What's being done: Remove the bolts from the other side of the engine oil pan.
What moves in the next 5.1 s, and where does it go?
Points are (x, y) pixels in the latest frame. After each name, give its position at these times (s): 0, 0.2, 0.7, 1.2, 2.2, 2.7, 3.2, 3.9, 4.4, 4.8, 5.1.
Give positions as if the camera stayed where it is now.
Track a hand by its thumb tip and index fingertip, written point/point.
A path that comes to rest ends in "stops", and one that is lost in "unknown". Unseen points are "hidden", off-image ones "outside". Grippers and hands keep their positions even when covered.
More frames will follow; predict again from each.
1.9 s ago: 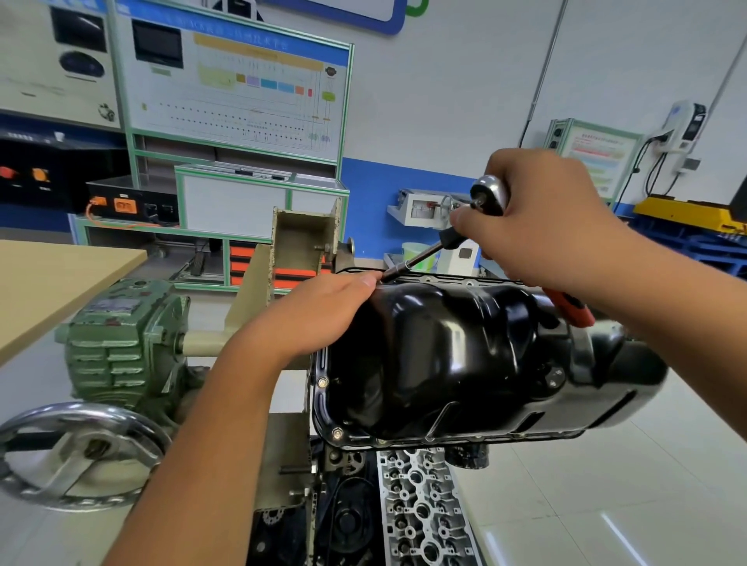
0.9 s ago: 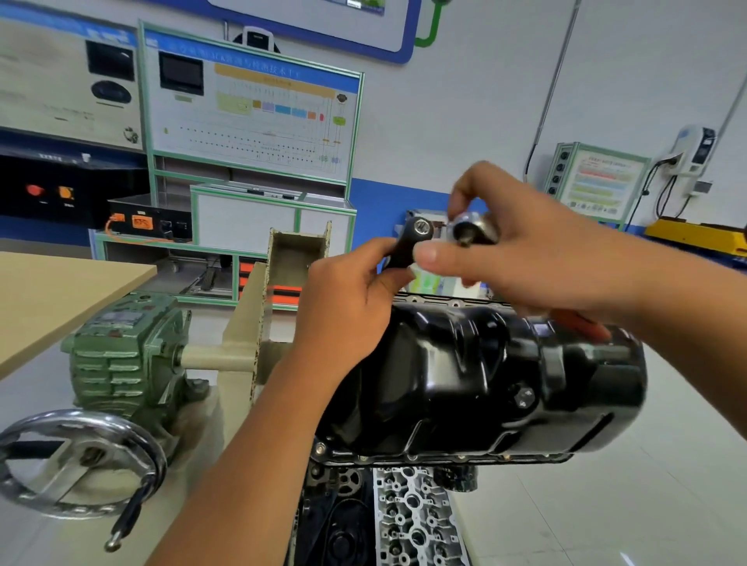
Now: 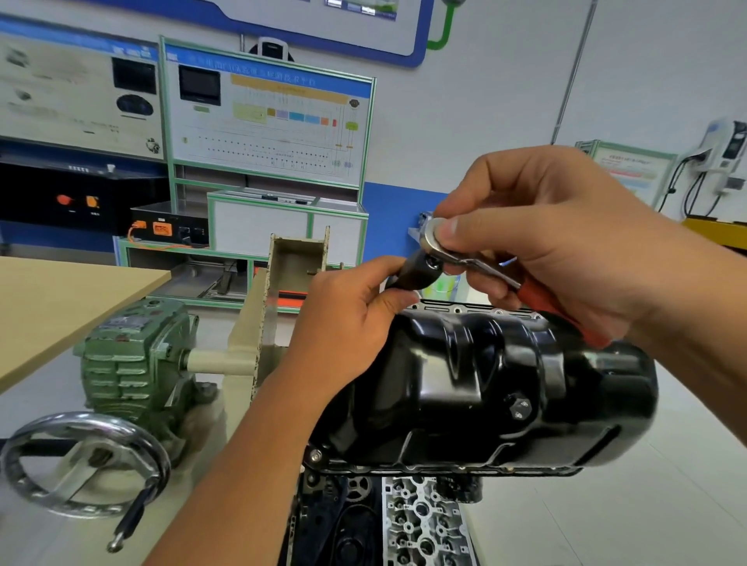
red-handled ratchet wrench: (514, 282) (515, 292) (501, 334) (520, 312) (499, 320) (435, 281) (443, 290) (494, 251) (479, 322) (454, 355) (454, 336)
black-handled socket driver: (406, 278) (403, 275) (400, 282) (402, 289) (396, 290) (406, 280) (410, 285) (394, 278) (392, 285) (390, 281) (380, 284)
left hand: (408, 286)/(412, 266) (408, 286)/(412, 267) (408, 289)/(414, 274) (405, 295)/(414, 274) (402, 294)/(408, 273) (390, 295)/(423, 264) (398, 295)/(417, 273) (420, 285)/(412, 260) (411, 292)/(410, 277) (399, 294)/(409, 281) (402, 288)/(403, 282)
right hand: (434, 237)/(451, 230) (439, 244)/(458, 241) (430, 258)/(460, 259) (429, 270)/(453, 266) (425, 274)/(440, 269) (381, 292)/(449, 285) (392, 288)/(452, 276) (464, 276)/(428, 264) (444, 308)/(467, 309) (412, 322)/(454, 310) (409, 335)/(452, 322)

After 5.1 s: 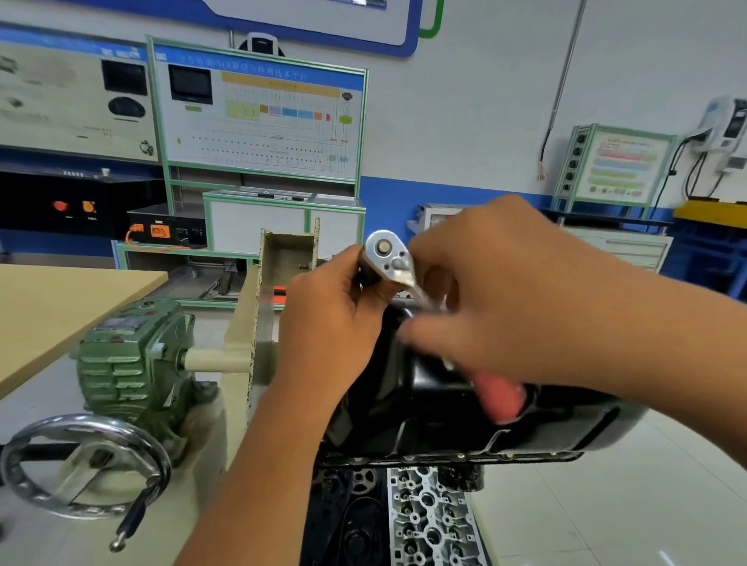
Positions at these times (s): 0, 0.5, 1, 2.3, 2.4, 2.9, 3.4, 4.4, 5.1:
red-handled ratchet wrench: (441, 321) (428, 340) (459, 318) (437, 239) (448, 231) (437, 283) (441, 278) (439, 253) (428, 279)
black-handled socket driver: (366, 272) (366, 274) (369, 273) (388, 262) (392, 263) (391, 286) (396, 283) (407, 275) (394, 278)
left hand: (391, 276)/(392, 270) (387, 281)/(400, 278) (392, 275)/(408, 286) (352, 256)/(352, 267) (289, 250)/(302, 285) (322, 291)/(342, 289) (332, 293)/(361, 287) (340, 286)/(362, 286) (343, 283)/(363, 283)
right hand: (395, 321)/(439, 307) (417, 307)/(416, 278) (397, 294)/(409, 274) (404, 238)/(410, 246) (416, 227)/(421, 235) (404, 267)/(423, 270) (409, 265)/(421, 254) (423, 252)/(425, 242) (422, 270)/(398, 254)

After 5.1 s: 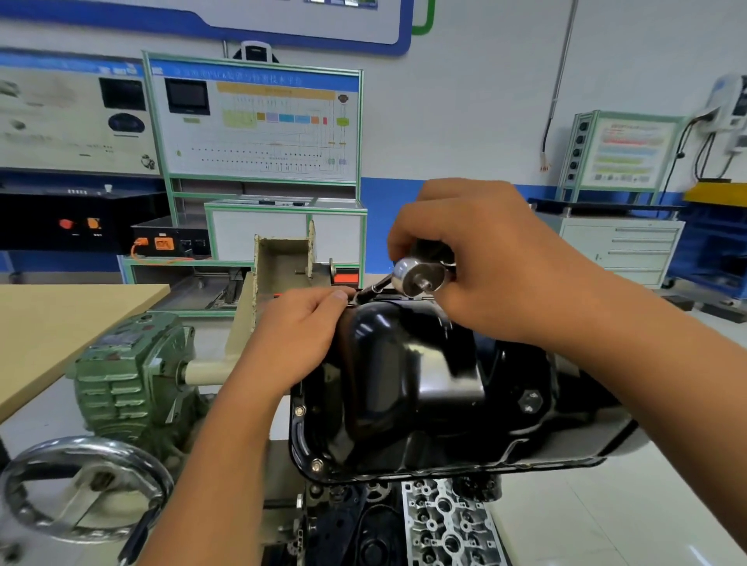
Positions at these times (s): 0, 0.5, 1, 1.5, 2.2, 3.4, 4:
red-handled ratchet wrench: (428, 279) (418, 264) (434, 251) (498, 209) (520, 203) (503, 208) (490, 199)
black-handled socket driver: (391, 280) (400, 279) (410, 277) (453, 246) (459, 208) (435, 224) (413, 227)
left hand: (340, 287)/(361, 286) (354, 275)/(359, 276) (354, 294)/(371, 287) (361, 297)/(375, 297) (359, 296)/(374, 295) (356, 289)/(373, 294) (357, 295)/(359, 292)
right hand: (422, 269)/(393, 254) (425, 262)/(411, 240) (424, 249)/(417, 220) (456, 236)/(483, 221) (471, 167)/(502, 172) (451, 178)/(471, 185) (424, 187)/(429, 173)

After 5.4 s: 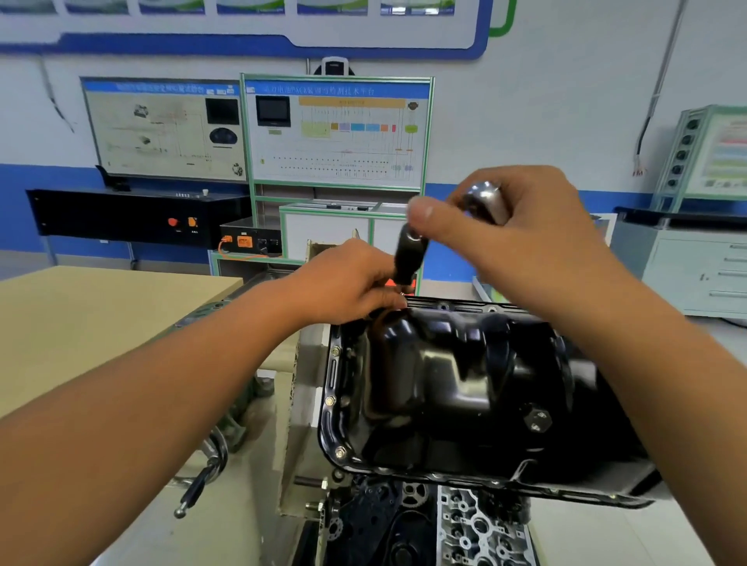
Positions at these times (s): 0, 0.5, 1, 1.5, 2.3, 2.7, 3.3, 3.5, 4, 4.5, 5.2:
red-handled ratchet wrench: (493, 207) (447, 267) (452, 276) (433, 290) (441, 269) (445, 268) (443, 281) (451, 272) (452, 267) (451, 253) (569, 234)
black-handled socket driver: (410, 252) (423, 287) (421, 294) (404, 295) (414, 286) (416, 286) (411, 291) (422, 290) (427, 285) (427, 279) (484, 238)
left hand: (404, 298)/(396, 291) (401, 296)/(414, 300) (362, 294)/(392, 295) (352, 318)/(389, 302) (384, 292)/(372, 312) (377, 296)/(377, 308) (379, 294)/(379, 307) (379, 293)/(381, 306) (378, 296)/(374, 312) (382, 295)/(391, 306) (397, 297)/(412, 292)
right hand: (410, 202)/(450, 236) (429, 267)/(450, 261) (440, 262)/(463, 275) (440, 291)/(416, 273) (442, 269)/(423, 246) (431, 268)/(420, 248) (443, 282)/(428, 266) (446, 274)/(439, 254) (449, 269)/(441, 252) (441, 261)/(436, 240) (509, 208)/(531, 210)

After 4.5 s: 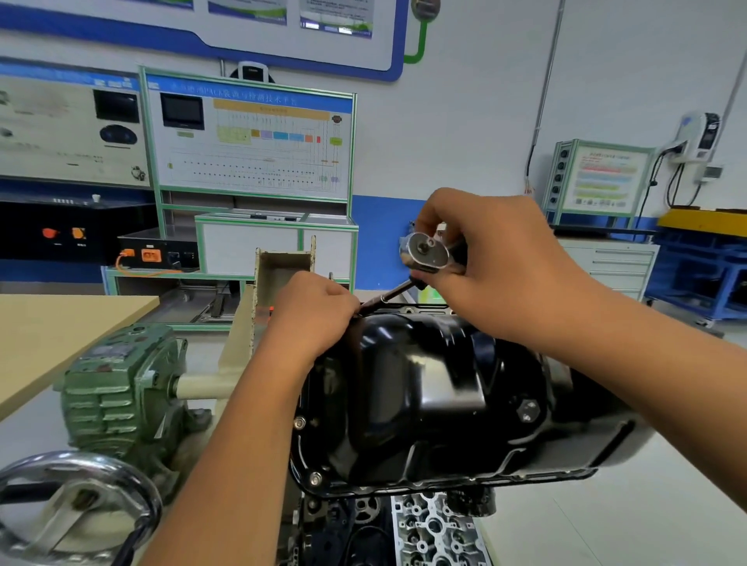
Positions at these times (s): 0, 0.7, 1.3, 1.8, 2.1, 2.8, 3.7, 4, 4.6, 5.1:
red-handled ratchet wrench: (435, 256) (530, 237) (504, 282) (502, 286) stops
black-handled socket driver: (412, 282) (452, 242) (439, 234) (437, 239) (439, 238) (438, 240) (437, 243) (437, 243) (435, 246) (433, 248)
left hand: (348, 304)/(358, 314) (366, 304)/(381, 298) (364, 308)/(377, 311) (363, 310)/(375, 313) (365, 308)/(373, 306) (361, 312)/(369, 313) (364, 309)/(371, 308) (365, 308)/(369, 311) (365, 308)/(373, 314) (363, 310)/(373, 317)
right hand: (424, 264)/(421, 243) (475, 214)/(495, 216) (463, 234)/(465, 249) (463, 240)/(462, 254) stops

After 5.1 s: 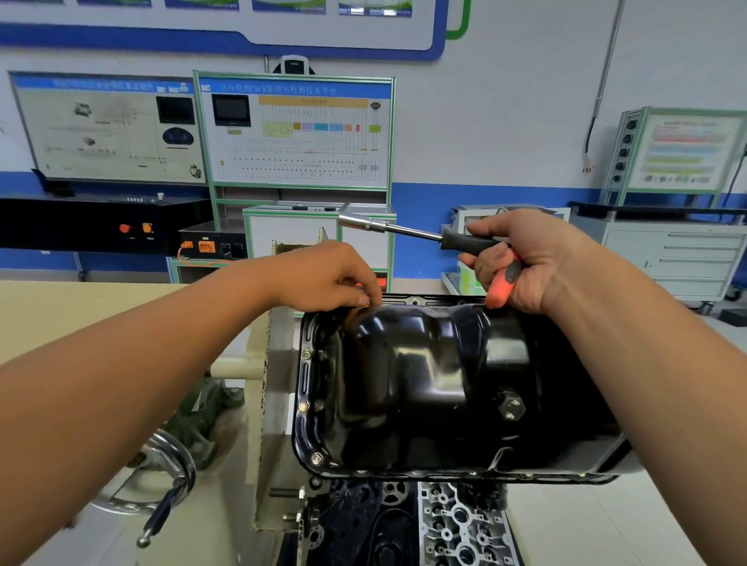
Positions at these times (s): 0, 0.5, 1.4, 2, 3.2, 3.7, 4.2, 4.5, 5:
left hand: (367, 299)/(377, 307) (365, 298)/(370, 307) (371, 299)/(369, 299) (370, 297)/(377, 306) (369, 298)/(374, 310) (375, 299)/(360, 297) (364, 301)/(371, 312) (374, 298)/(369, 301) (332, 233)/(330, 242)

